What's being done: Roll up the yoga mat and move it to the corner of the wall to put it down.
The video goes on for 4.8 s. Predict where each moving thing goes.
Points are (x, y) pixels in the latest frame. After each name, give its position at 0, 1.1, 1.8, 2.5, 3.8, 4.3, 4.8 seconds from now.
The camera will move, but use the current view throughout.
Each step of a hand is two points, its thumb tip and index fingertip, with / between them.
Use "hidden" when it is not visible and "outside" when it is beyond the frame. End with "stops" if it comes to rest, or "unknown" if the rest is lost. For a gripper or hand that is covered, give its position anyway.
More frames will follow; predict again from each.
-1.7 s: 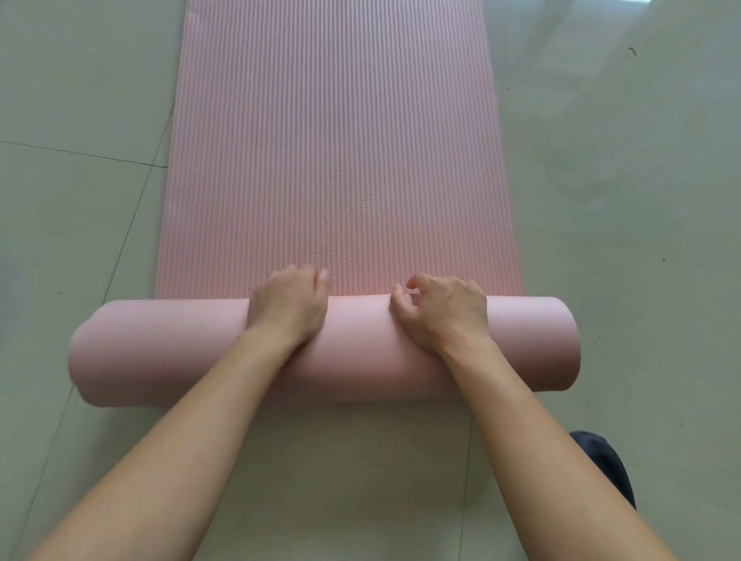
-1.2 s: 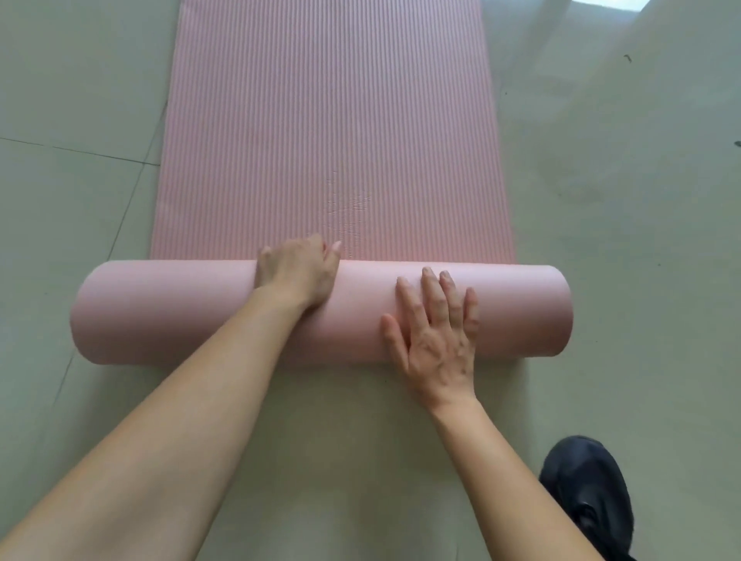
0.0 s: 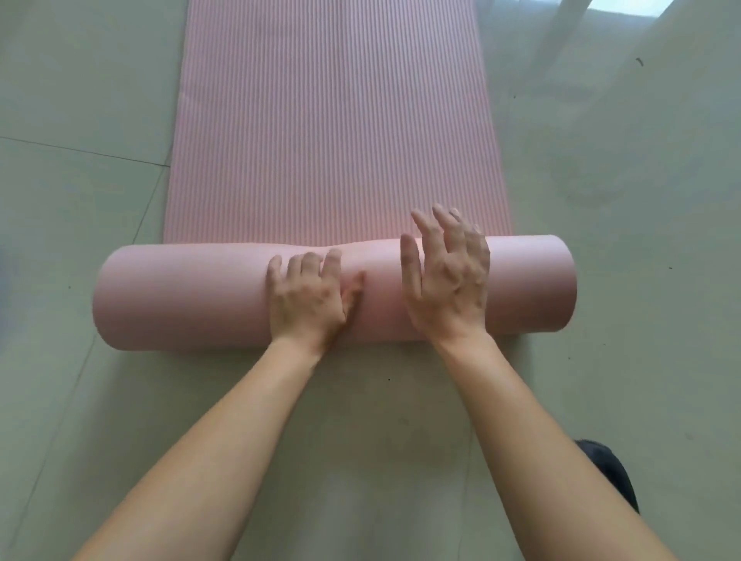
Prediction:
pink yoga mat: (336, 249) (316, 228) (332, 245) (342, 297) (330, 262) (327, 263) (312, 219)
left hand: (354, 273)/(324, 266) (320, 194)/(298, 216) (341, 266)/(308, 239) (332, 237)/(323, 260) (325, 230)/(306, 220) (307, 209)/(307, 219) (329, 187)/(299, 165)
right hand: (412, 237)/(422, 217) (396, 292)/(420, 250) (413, 185)/(419, 171) (404, 286)/(418, 259) (394, 205)/(396, 193) (395, 249)/(403, 210) (439, 188)/(500, 240)

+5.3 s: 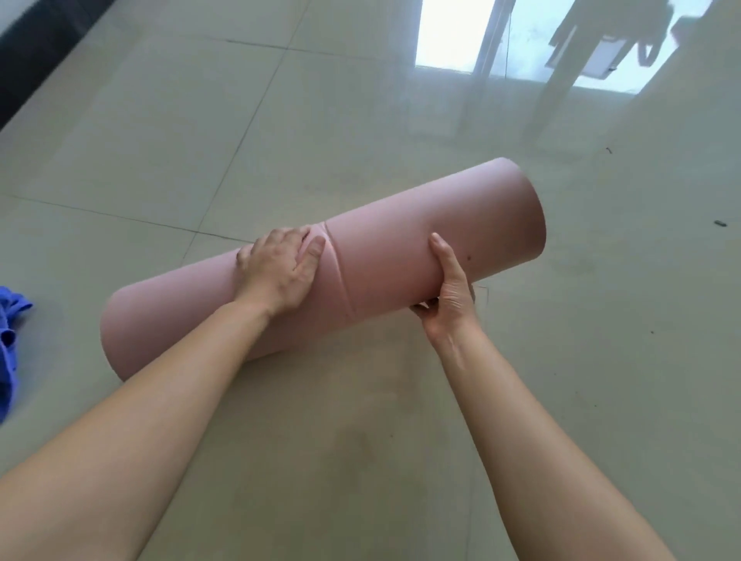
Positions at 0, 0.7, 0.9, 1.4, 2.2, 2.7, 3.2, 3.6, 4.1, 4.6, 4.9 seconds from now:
pink yoga mat: (333, 275) outside (357, 27) (295, 51) hidden hidden hidden hidden outside outside outside

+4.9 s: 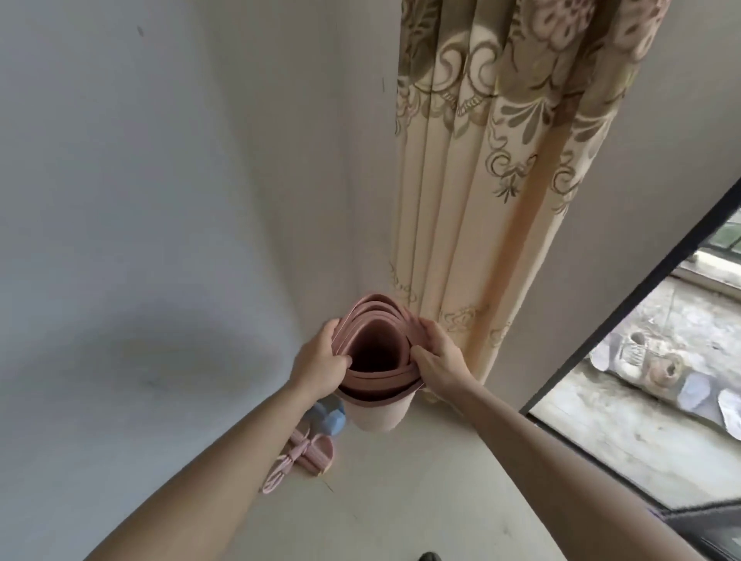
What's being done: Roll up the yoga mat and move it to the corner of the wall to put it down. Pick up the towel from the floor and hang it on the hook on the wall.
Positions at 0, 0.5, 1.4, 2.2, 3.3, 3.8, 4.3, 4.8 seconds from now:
pink yoga mat: (377, 364) (360, 328) (353, 326) (355, 338) stops
left hand: (349, 359)/(344, 320) (333, 290)/(336, 278) (338, 297)/(336, 296) (214, 223)/(161, 209) unknown
right hand: (417, 350)/(415, 318) (377, 285)/(367, 270) (365, 295)/(363, 282) (260, 192)/(248, 157) unknown

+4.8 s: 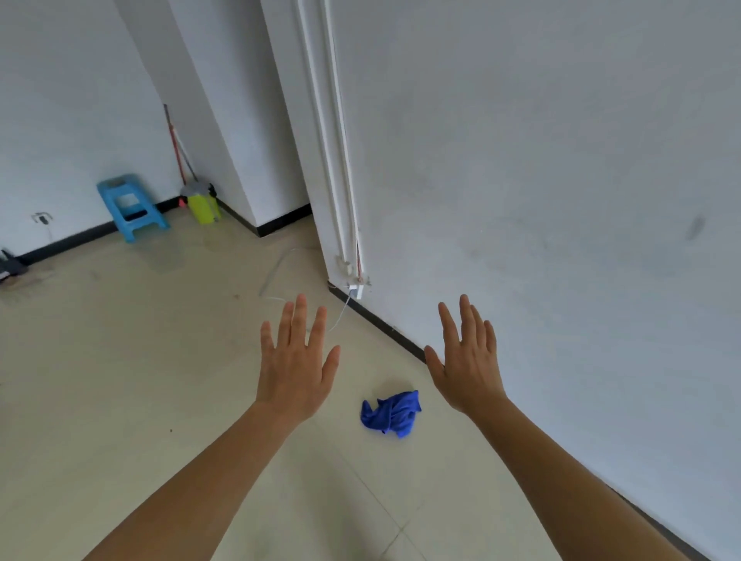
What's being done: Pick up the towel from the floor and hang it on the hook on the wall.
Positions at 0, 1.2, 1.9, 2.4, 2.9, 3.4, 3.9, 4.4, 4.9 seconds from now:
blue towel: (393, 413) (393, 413) (386, 407) (405, 310) (465, 272) outside hidden hidden hidden
left hand: (334, 346)/(317, 313) (375, 393)/(376, 383) (362, 391)/(361, 390) (366, 285)/(377, 278) (431, 268)/(422, 263) outside unknown
right hand: (429, 350)/(446, 309) (404, 408)/(406, 397) (414, 408)/(419, 410) (442, 326)/(451, 327) (513, 247)/(512, 259) outside unknown

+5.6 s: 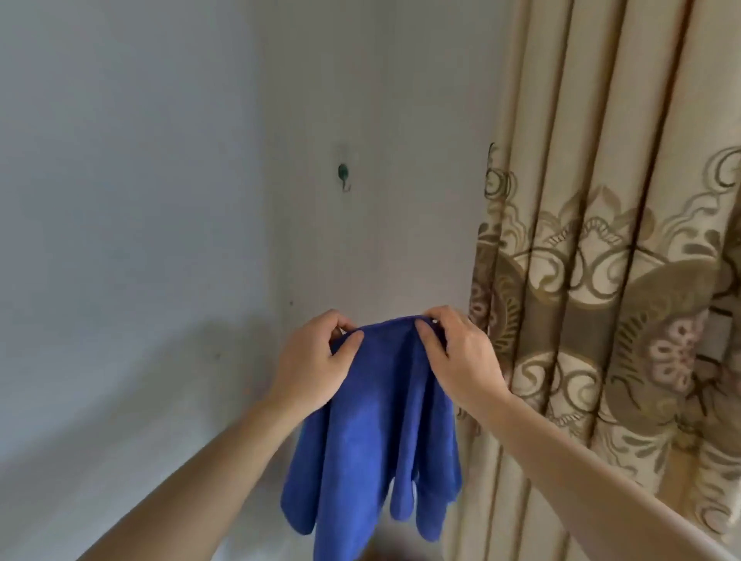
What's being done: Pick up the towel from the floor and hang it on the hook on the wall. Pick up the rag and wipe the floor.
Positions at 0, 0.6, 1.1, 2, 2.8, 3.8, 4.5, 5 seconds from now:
blue towel: (370, 428) (351, 255) (367, 284) (371, 374) hidden hidden hidden hidden
left hand: (357, 333)/(356, 338) (334, 161)/(330, 162) (342, 187)/(333, 190) outside unknown
right hand: (422, 324)/(421, 324) (370, 165)/(360, 162) (365, 215)/(354, 204) outside/(206, 489) unknown

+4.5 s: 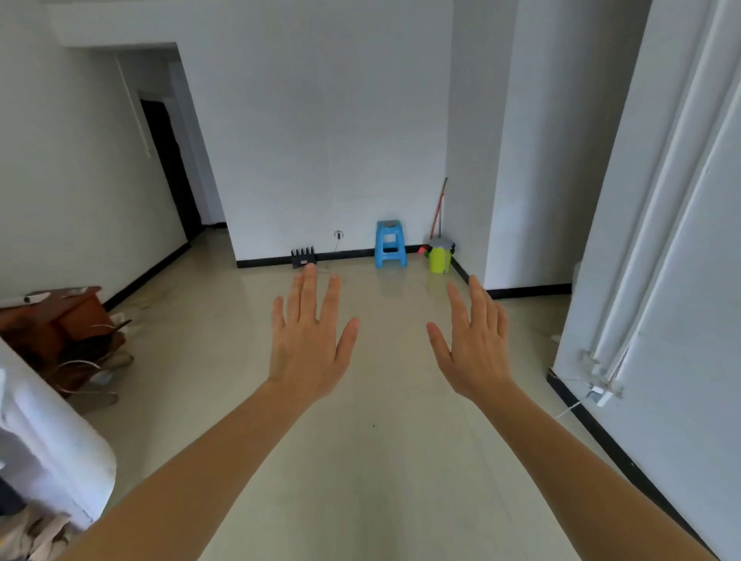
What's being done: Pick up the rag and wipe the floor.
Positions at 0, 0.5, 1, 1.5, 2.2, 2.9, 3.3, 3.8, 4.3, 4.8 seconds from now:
brownish-grey rag: (391, 224) (391, 224) (391, 224) (391, 224) (391, 224) (391, 224) (391, 224) (391, 224) (392, 222) (397, 197)
left hand: (351, 320)/(330, 282) (319, 227)/(307, 210) (349, 192)/(343, 183) (361, 175)/(355, 168) (369, 169)/(365, 165) (371, 177)/(369, 176) (377, 187)/(376, 189) (383, 221)/(382, 221) (384, 223)/(384, 224) (387, 193)/(389, 194)
right hand: (434, 322)/(454, 287) (363, 232)/(373, 211) (378, 197)/(386, 188) (381, 179)/(386, 171) (386, 176)/(391, 169) (384, 180)/(388, 178) (388, 193)/(392, 191) (392, 224)/(392, 223) (395, 220)/(396, 222) (398, 196)/(398, 196)

